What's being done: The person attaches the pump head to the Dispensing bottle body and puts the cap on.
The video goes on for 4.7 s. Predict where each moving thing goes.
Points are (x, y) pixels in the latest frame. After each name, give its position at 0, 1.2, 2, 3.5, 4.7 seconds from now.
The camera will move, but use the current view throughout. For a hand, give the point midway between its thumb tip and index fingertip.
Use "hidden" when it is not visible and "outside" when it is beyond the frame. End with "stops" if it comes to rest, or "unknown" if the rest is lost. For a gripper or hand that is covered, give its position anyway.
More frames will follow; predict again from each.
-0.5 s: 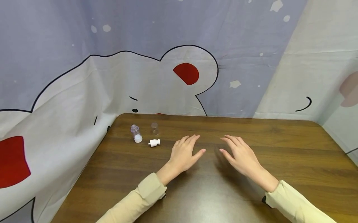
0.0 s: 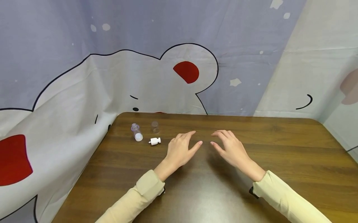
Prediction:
left hand: (198, 136) (182, 127) (173, 124) (142, 119) (136, 125)
right hand: (211, 139) (195, 132) (184, 130) (168, 130) (160, 133)

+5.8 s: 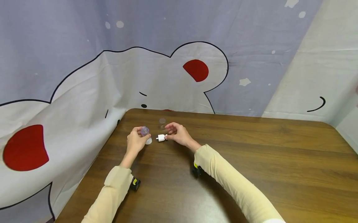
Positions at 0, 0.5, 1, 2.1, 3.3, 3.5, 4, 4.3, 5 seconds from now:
clear purple bottle body with white base: (147, 135) (148, 138) (152, 141) (155, 140) (158, 139) stops
white pump head: (162, 138) (162, 138) (162, 138) (162, 137) (165, 122) (162, 122) (159, 122) (157, 124) (155, 128)
left hand: (147, 131) (149, 134) (152, 136) (155, 136) stops
right hand: (166, 132) (163, 135) (163, 136) (163, 137) (167, 121) (163, 120) (157, 120) (155, 121) (153, 126)

